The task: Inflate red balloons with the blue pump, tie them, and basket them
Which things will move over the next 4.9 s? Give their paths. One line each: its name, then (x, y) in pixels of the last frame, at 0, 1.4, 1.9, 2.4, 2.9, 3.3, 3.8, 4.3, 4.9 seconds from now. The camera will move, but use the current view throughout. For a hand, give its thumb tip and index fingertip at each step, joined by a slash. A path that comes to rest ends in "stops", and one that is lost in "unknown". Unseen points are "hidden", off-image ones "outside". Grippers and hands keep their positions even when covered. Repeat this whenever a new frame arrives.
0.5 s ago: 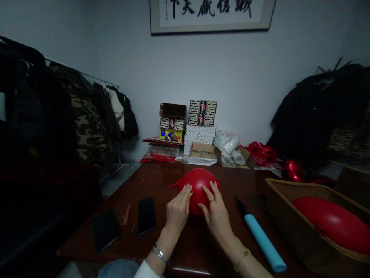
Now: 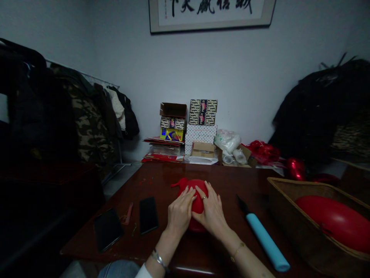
inflated red balloon: (194, 205) (190, 208) stops
small rubber band: hidden (216, 220) (217, 218) (218, 210) (198, 195) stops
left hand: (192, 199)/(196, 191) (192, 198)/(198, 196) (193, 199)/(199, 196) (194, 199)/(200, 197) (193, 199)/(198, 195) (193, 199)/(199, 195) (193, 200)/(199, 195) (193, 201)/(199, 197) (194, 202)/(201, 198)
right hand: (195, 210)/(197, 187) (220, 217)/(217, 211) (216, 217)/(216, 210) (217, 208)/(217, 202) (201, 196)/(199, 196) (201, 196)/(198, 196) (200, 196)/(198, 191) (203, 195)/(199, 193) (203, 196)/(200, 196)

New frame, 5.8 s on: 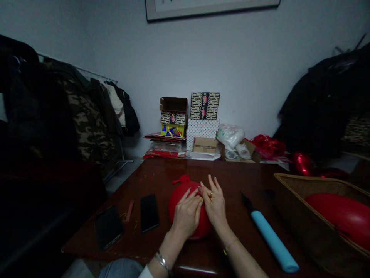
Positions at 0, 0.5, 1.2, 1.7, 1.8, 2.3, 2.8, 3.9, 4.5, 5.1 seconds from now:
inflated red balloon: (191, 210) (190, 209) (189, 209) (189, 206) (189, 205) (194, 207) (195, 212) (199, 224) (193, 220) (197, 220)
left hand: (198, 203)/(205, 199) (193, 196)/(196, 183) (194, 196)/(197, 187) (190, 200)/(196, 198) (189, 201)/(195, 198) (194, 202)/(197, 198) (192, 208)/(195, 207) (189, 222)/(180, 231) (193, 207)/(192, 189) (197, 205)/(201, 206)
right hand: (202, 189)/(200, 183) (194, 206)/(195, 186) (190, 199)/(186, 198) (193, 202)/(186, 202) (194, 202)/(186, 202) (199, 204)/(192, 208) (193, 209)/(188, 212) (197, 209)/(193, 209) (196, 207)/(190, 201) (208, 204)/(199, 202)

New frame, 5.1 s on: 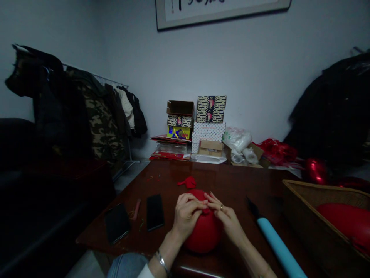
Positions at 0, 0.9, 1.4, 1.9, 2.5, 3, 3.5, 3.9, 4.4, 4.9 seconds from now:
inflated red balloon: (201, 222) (204, 224) (204, 225) (200, 222) (202, 222) (207, 214) (206, 216) (196, 221) (197, 227) (196, 225)
left hand: (202, 207)/(205, 208) (194, 200)/(200, 198) (196, 204)/(198, 202) (191, 201)/(189, 192) (191, 207)/(194, 202) (189, 206)/(193, 203) (186, 205)/(186, 199) (186, 202)/(180, 197) (193, 209)/(202, 198) (193, 200)/(197, 191)
right hand: (212, 207)/(203, 204) (210, 216)/(212, 223) (203, 198)/(203, 186) (195, 205)/(195, 208) (197, 206)/(197, 207) (197, 208)/(195, 208) (196, 208)/(194, 209) (199, 204)/(194, 201) (190, 205)/(188, 197) (194, 207)/(194, 202)

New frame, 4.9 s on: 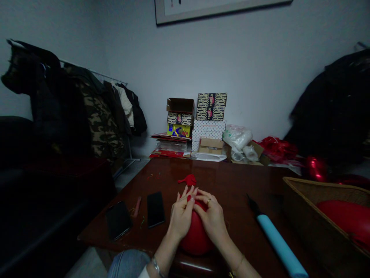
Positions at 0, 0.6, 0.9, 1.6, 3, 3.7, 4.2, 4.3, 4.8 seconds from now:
inflated red balloon: (197, 222) (200, 221) (199, 222) (201, 224) (221, 201) (266, 188) (292, 186) (296, 186) (309, 186)
left hand: (193, 198)/(198, 189) (192, 197)/(197, 188) (194, 198)/(199, 189) (196, 200)/(201, 191) (222, 207)/(230, 195) (267, 199)/(277, 187) (295, 200)/(310, 189) (300, 200)/(316, 190) (321, 201)/(338, 191)
right hand: (195, 205)/(194, 200) (202, 196)/(201, 194) (197, 201)/(195, 202) (203, 195)/(200, 196) (226, 225)/(236, 189) unknown

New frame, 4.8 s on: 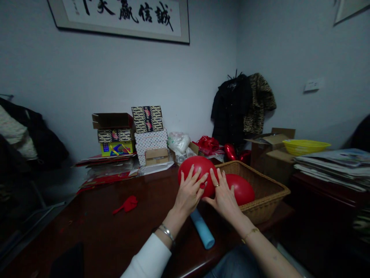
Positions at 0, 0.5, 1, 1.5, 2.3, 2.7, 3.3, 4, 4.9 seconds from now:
inflated red balloon: (197, 177) (208, 170) (224, 166) (223, 169) (222, 169) (221, 168) (220, 168) (221, 168) (217, 175)
left hand: (201, 186)/(207, 176) (215, 176)/(221, 166) (224, 173)/(228, 164) (224, 181)/(229, 171) (233, 195)/(235, 189) (220, 175)/(217, 162) (220, 173)/(216, 161) (216, 174)/(212, 161) (151, 210)/(146, 198)
right hand: (207, 196)/(212, 171) (216, 186)/(225, 164) (232, 182)/(233, 161) (239, 185)/(231, 166) (228, 170)/(226, 160) (228, 172)/(228, 161) (225, 169)/(226, 159) (223, 167)/(225, 155) (174, 211)/(177, 194)

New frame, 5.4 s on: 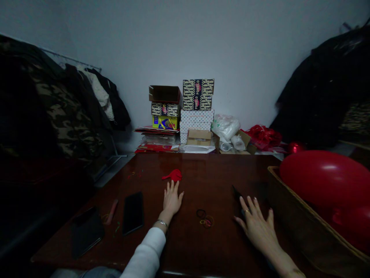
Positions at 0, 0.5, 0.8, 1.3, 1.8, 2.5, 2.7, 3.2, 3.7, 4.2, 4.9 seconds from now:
blue balloon pump: (247, 216) (247, 216) (247, 214) (248, 219) (247, 220) (214, 243) (214, 244) (212, 244) (206, 240) (203, 243) (194, 241)
uninflated red balloon: (175, 175) (175, 175) (178, 176) (176, 178) (174, 196) (176, 198) (177, 199) (171, 205) (171, 201) (169, 205) (167, 198)
left hand: (182, 192)/(178, 182) (178, 179)/(175, 172) (178, 175)/(181, 173) (175, 173)/(176, 174) (174, 193)/(176, 192) (174, 196)/(174, 195) (176, 197)/(176, 197) (178, 196)/(181, 198) (177, 198)/(183, 199) (178, 198)/(185, 201) (170, 194)/(172, 200)
right hand: (238, 215)/(242, 199) (241, 218)/(244, 202) (242, 220)/(244, 203) (246, 225)/(248, 205) (251, 227)/(249, 209) (221, 258)/(211, 224) (222, 256)/(212, 224) (218, 257)/(209, 223) (212, 253)/(204, 221) (207, 255)/(201, 223) (199, 259)/(198, 219)

